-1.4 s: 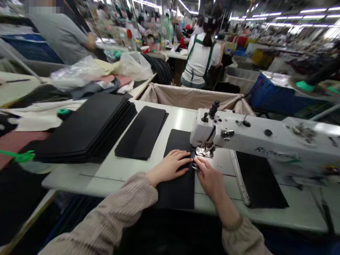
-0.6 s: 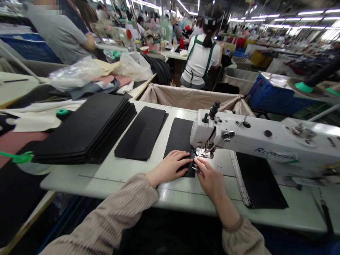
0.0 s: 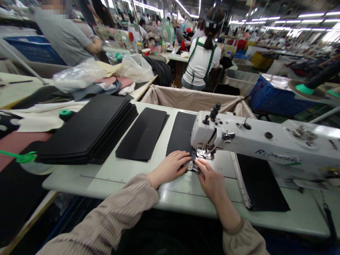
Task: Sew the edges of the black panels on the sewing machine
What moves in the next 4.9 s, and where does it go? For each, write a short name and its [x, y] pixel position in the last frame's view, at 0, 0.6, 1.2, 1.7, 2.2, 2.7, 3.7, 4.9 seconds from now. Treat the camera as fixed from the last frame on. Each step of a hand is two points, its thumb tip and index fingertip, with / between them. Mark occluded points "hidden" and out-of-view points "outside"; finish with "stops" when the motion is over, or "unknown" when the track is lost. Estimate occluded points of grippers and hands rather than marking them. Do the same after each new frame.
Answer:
black panel with beige backing: [182, 134] [182, 128] [182, 128] [182, 128] [160, 178] [182, 185] [182, 189] [172, 231]
small thread snips: [196, 171] [197, 171] [196, 171] [197, 169] [213, 173] [248, 215] [231, 224] [247, 201]
left hand: [188, 167]/[193, 159] [190, 165]/[193, 152] [188, 160]/[193, 153] [188, 152]/[190, 143] [171, 204]/[170, 186] [193, 212]/[200, 195] [221, 215]/[220, 217] [125, 192]/[126, 189]
right hand: [201, 173]/[196, 160] [201, 172]/[196, 161] [201, 172]/[196, 161] [201, 172]/[197, 161] [211, 172]/[207, 163] [241, 208]/[234, 197] [231, 228]/[231, 232] [234, 201]/[231, 194]

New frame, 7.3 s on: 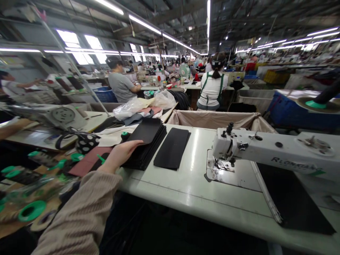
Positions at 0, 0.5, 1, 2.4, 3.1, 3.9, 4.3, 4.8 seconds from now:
black panel with beige backing: [144, 133] [146, 134] [147, 136] [142, 141] stops
black panel with beige backing: [292, 197] [292, 197] [292, 197] [193, 204] [202, 200] [203, 198] [202, 198] [201, 187]
left hand: [140, 147]/[143, 143] [146, 138]/[137, 135] [151, 134]/[140, 124] [208, 187]/[212, 172] [215, 185]/[217, 171] [215, 184]/[217, 170] [214, 182]/[218, 170] [214, 180]/[217, 171]

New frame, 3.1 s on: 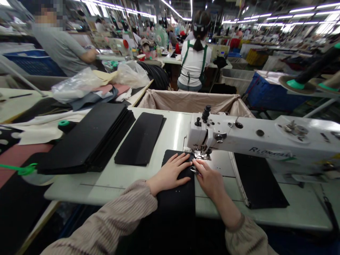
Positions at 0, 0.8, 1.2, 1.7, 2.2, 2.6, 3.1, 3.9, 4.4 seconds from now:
black panel with beige backing: [177, 193] [178, 191] [177, 190] [176, 179] [178, 163] [178, 152] [179, 142] [180, 132] [180, 130]
left hand: [189, 180]/[193, 163] [190, 178]/[193, 162] [189, 176]/[193, 162] [188, 174]/[193, 164] [188, 174]/[192, 164] [187, 172]/[192, 164] [185, 168]/[191, 162] [186, 166]/[190, 155] [186, 162]/[190, 153]

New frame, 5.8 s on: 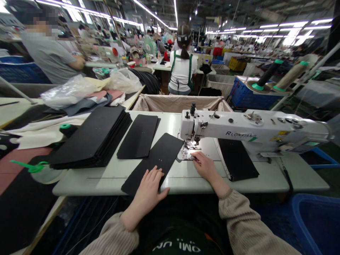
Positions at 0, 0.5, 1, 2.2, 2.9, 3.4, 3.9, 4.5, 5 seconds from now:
black panel with beige backing: [156, 162] [172, 173] [175, 174] [171, 186] [124, 146] [92, 129] [93, 132] stops
small thread snips: [196, 160] [212, 183] [221, 195] [219, 173] [216, 169] [228, 176] [238, 182] [236, 180] [237, 179]
left hand: [166, 187]/[165, 176] [167, 193]/[175, 182] [211, 189]/[212, 190] [135, 175]/[134, 173] [47, 135]/[60, 132] [94, 149]/[101, 143] [164, 151]/[168, 154] [198, 142]/[202, 146] [197, 142]/[202, 147]
right hand: [195, 160]/[191, 155] [211, 185]/[204, 175] [221, 198]/[220, 198] [212, 173]/[210, 172] [208, 170]/[205, 165] unknown

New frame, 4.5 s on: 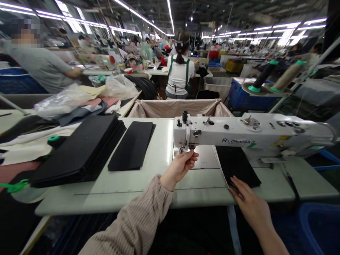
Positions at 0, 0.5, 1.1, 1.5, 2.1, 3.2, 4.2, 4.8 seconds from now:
black panel with beige backing: [237, 166] [237, 167] [171, 205] [168, 197] [169, 189] [169, 185] [167, 160] [167, 149]
small thread snips: [236, 191] [238, 189] [187, 178] [185, 167] stops
left hand: [193, 151]/[198, 155] [191, 151]/[198, 156] [175, 195]/[180, 181] [173, 181]/[176, 166] [177, 176]/[181, 160] [176, 171]/[182, 164] [175, 169]/[181, 163] [174, 167]/[180, 162]
right hand: [235, 190]/[231, 178] [240, 191]/[233, 182] [186, 179]/[179, 173] [190, 169]/[182, 160] stops

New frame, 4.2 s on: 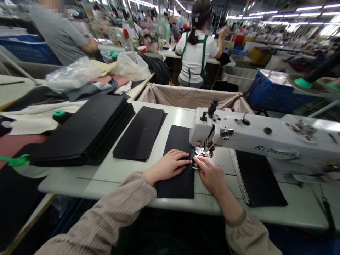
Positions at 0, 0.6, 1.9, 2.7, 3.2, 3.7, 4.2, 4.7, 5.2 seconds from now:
black panel with beige backing: [177, 156] [179, 143] [180, 127] [180, 126] [180, 129] [164, 161] [171, 188] [178, 189] [180, 191]
small thread snips: [197, 168] [197, 168] [198, 168] [197, 168] [198, 167] [204, 167] [220, 199] [237, 230] [227, 221]
left hand: [185, 167]/[193, 162] [185, 165]/[192, 160] [188, 161]/[191, 150] [184, 158]/[192, 152] [187, 156]/[192, 150] [183, 176]/[178, 161] [170, 209]/[180, 197] [220, 216]/[221, 216] [221, 221]/[217, 224]
right hand: [201, 169]/[195, 158] [202, 170]/[195, 158] [202, 170]/[195, 158] [202, 170]/[195, 158] [202, 169]/[196, 158] [205, 168]/[201, 160] [220, 201]/[212, 187] [236, 231]/[233, 227] [227, 222]/[228, 229]

